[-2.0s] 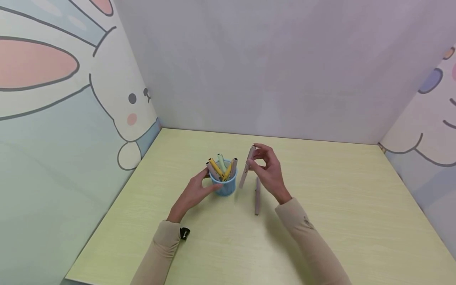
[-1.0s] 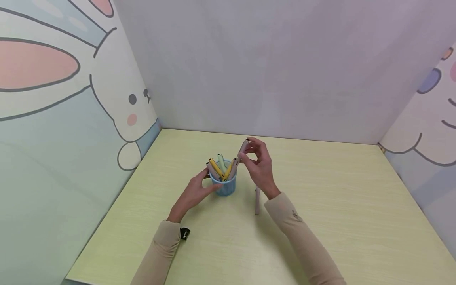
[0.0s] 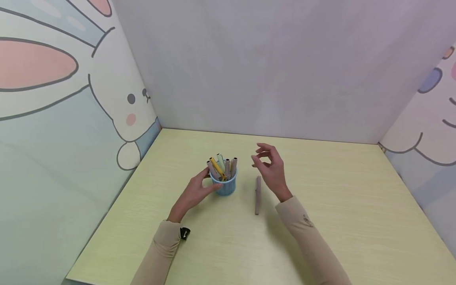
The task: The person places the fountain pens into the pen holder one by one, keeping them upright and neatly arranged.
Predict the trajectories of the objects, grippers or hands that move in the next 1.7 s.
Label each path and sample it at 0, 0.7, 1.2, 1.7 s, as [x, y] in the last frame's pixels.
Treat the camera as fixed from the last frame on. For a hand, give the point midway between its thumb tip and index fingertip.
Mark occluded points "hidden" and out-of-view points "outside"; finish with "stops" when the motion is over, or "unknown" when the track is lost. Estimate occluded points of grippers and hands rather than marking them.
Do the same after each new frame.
right hand: [256, 151] [273, 158] [273, 169] [266, 179]

